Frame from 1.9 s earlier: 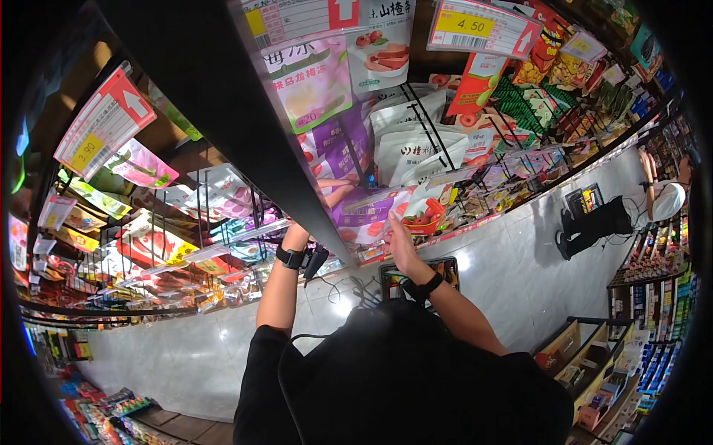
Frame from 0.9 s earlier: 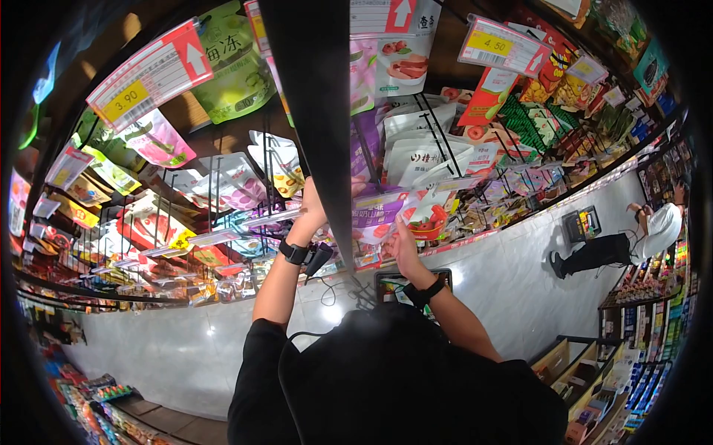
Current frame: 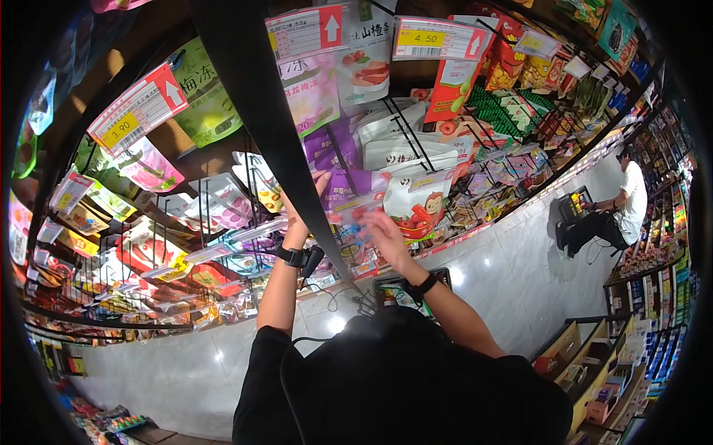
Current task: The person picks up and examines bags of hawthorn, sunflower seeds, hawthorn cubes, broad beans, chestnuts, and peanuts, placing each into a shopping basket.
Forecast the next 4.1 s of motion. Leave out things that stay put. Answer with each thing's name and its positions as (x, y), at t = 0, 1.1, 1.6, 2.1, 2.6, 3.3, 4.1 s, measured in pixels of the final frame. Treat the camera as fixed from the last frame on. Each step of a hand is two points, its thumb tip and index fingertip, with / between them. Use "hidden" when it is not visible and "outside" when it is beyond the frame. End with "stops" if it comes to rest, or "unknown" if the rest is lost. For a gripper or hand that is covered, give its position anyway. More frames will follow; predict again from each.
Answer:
large green sunflower seed bag: hidden hidden (418, 302) (418, 302) (418, 302) (417, 301) (467, 333)
left hand: (328, 178)/(323, 175) (329, 326)/(331, 323) (400, 380)/(396, 378) (428, 384)/(423, 380) (421, 398)/(430, 391) (420, 397)/(430, 388) (453, 344)/(455, 344)
right hand: (370, 227)/(366, 213) (385, 277)/(373, 269) (602, 343)/(626, 329) (513, 315)/(507, 311) (420, 321)/(421, 316) (419, 311)/(420, 311) (483, 345)/(484, 343)

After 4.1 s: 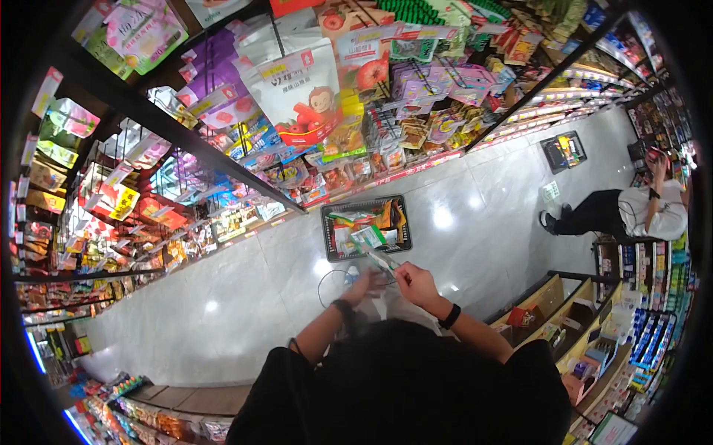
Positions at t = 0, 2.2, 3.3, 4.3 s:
large green sunflower seed bag: (377, 257) (562, 111) (522, 76) (512, 68)
left hand: (375, 273)/(384, 275) (542, 94)/(557, 99) (528, 56)/(524, 58) (523, 57)/(519, 60)
right hand: (398, 276)/(400, 274) (605, 141)/(617, 131) (538, 60)/(533, 61) (531, 56)/(529, 59)

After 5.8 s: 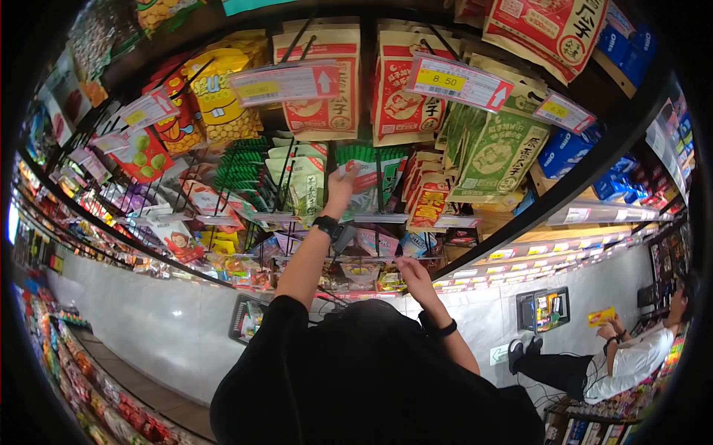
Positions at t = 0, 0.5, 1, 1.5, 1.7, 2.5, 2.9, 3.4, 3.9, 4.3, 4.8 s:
small green sunflower seed bag: hidden (266, 335) (266, 335) (266, 335) (266, 335) (266, 330) (257, 342) (218, 360) (157, 335) (131, 324) (170, 323)
left hand: (358, 165)/(362, 167) (356, 205)/(346, 193) (281, 354)/(277, 349) (278, 428)/(284, 430) (298, 423)/(293, 415) (304, 408)/(305, 398) (298, 418)/(298, 409) (208, 395)/(209, 390) (137, 341)/(138, 327) (117, 328)/(117, 316) (160, 327)/(162, 314)
right hand: (400, 266)/(396, 261) (385, 314)/(379, 314) (339, 355)/(340, 351) (331, 365)/(337, 364) (286, 358)/(291, 355) (265, 340)/(267, 333) (259, 346)/(262, 347) (220, 355)/(209, 349) (165, 335)/(151, 328) (133, 328)/(124, 312) (156, 330)/(163, 308)

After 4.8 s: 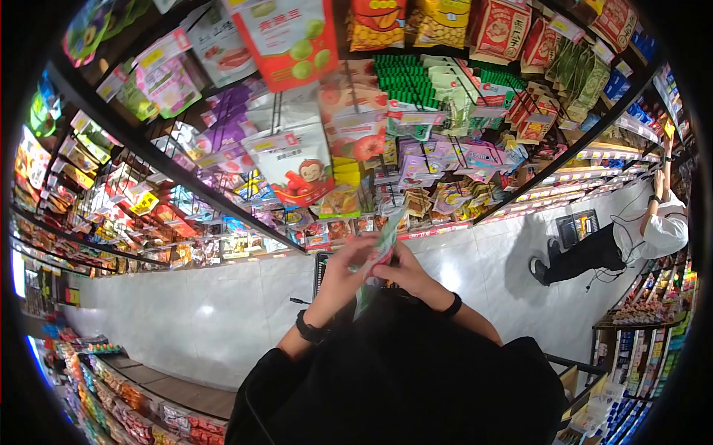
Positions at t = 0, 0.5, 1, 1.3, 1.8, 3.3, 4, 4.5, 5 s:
small green sunflower seed bag: (379, 256) (439, 154) (423, 137) (417, 140) (411, 140) (403, 126) stops
large green sunflower seed bag: (343, 268) (343, 268) (343, 268) (343, 268) (343, 268) (343, 268) (341, 263) (346, 280) (359, 272)
left hand: (377, 262)/(375, 242) (391, 232)/(393, 227) (370, 234)/(373, 231) (375, 226)/(377, 223) (372, 232)/(374, 228) (355, 363)/(360, 353) (352, 368)/(358, 357) (330, 355)/(328, 350) (364, 331)/(336, 302)
right hand: (372, 270)/(369, 236) (445, 149)/(447, 143) (429, 133)/(431, 124) (424, 136)/(427, 126) (416, 131)/(422, 127) (374, 300)/(380, 299) (338, 270)/(341, 267) (343, 283)/(350, 289) (359, 344)/(351, 343)

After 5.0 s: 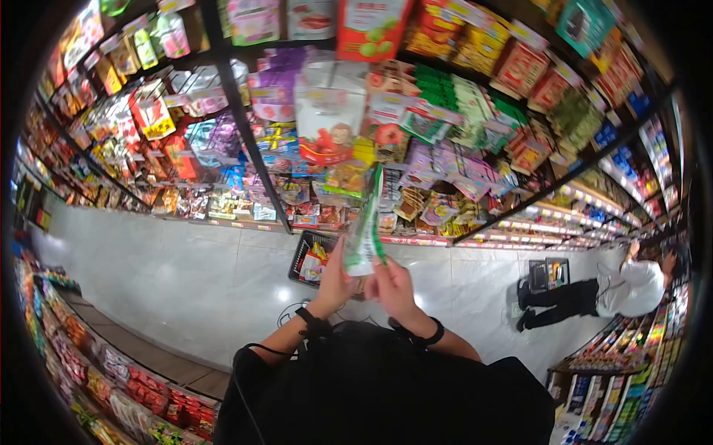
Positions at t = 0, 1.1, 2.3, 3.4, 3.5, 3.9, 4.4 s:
large green sunflower seed bag: (365, 225) (545, 242) (553, 190) (531, 194) (527, 192) (521, 170) (521, 172)
left hand: (363, 274)/(343, 240) (533, 253)/(549, 254) (559, 184)/(550, 166) (536, 192)/(532, 184) (530, 190)/(525, 184) (523, 166)/(517, 161) (524, 170)/(519, 162)
right hand: (374, 261)/(363, 264) (562, 274)/(548, 260) (548, 241)/(551, 226) (541, 209)/(539, 208) (537, 207)/(535, 207) (533, 187)/(530, 187) (532, 188)/(529, 189)

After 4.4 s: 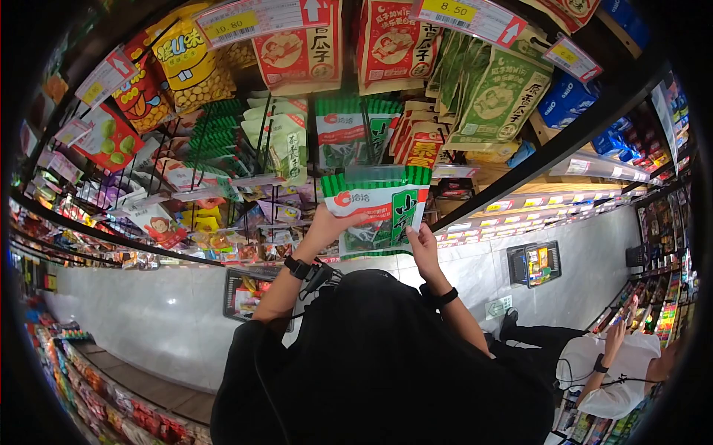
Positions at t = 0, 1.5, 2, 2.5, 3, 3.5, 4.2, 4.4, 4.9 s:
large green sunflower seed bag: (377, 211) (354, 144) (350, 156) stops
white and yellow chestnut pouch: hidden hidden (257, 311) (257, 311) (257, 311) (257, 311) (250, 308) (243, 309) (179, 324)
left hand: (364, 218)/(359, 203) (339, 165)/(319, 156) (309, 317)/(304, 312) (275, 399)/(276, 398) (256, 399)/(256, 394) (243, 386)/(245, 377) (238, 388)/(236, 372) (240, 390)/(238, 376) (192, 363)/(192, 356)
right hand: (408, 229)/(405, 230) (408, 278)/(399, 279) (389, 340)/(381, 334) (293, 383)/(293, 378) (250, 375)/(251, 373) (250, 332)/(254, 331) (239, 310)/(241, 308) (236, 311)/(237, 311) (165, 339)/(168, 339)

